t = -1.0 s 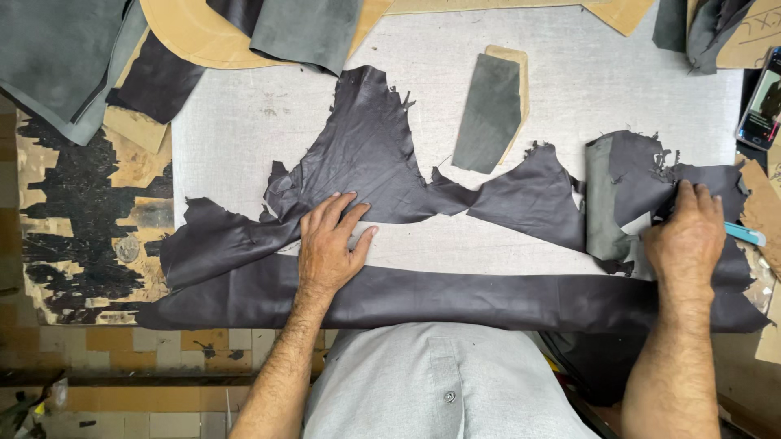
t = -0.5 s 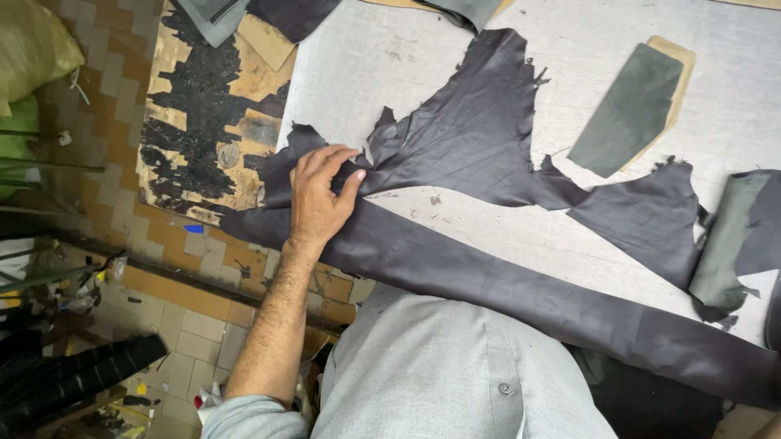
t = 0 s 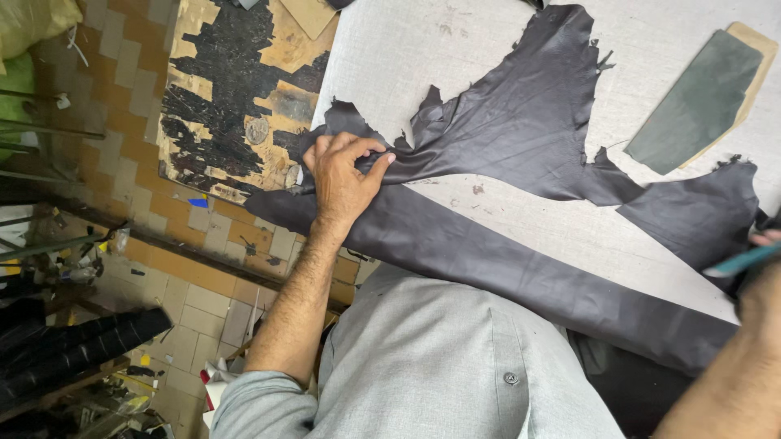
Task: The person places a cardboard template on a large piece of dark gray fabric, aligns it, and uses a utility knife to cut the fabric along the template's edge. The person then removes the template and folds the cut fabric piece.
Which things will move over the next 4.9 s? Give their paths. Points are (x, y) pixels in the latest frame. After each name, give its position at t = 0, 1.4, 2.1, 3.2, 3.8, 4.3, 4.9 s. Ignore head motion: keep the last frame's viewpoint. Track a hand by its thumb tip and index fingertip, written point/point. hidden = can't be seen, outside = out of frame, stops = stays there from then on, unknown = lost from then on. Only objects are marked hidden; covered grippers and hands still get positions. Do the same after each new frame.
teal utility knife: (744, 260) (625, 37) hidden (774, 291) (691, 271) outside (764, 109)
ragged dark gray leather offcut: (537, 122) (549, 120) (546, 113) (554, 167) (635, 227) outside outside
left hand: (392, 160)/(383, 152) (404, 132)/(398, 114) (398, 127)/(394, 105) (487, 152)/(477, 149) (605, 275)/(616, 269) (628, 196)/(647, 148) (643, 177)/(653, 143)
right hand: (728, 218)/(736, 202) (606, 60)/(618, 45) (436, 169)/(428, 142) (743, 278)/(752, 281) (648, 263)/(663, 237) outside (730, 108)/(731, 116)

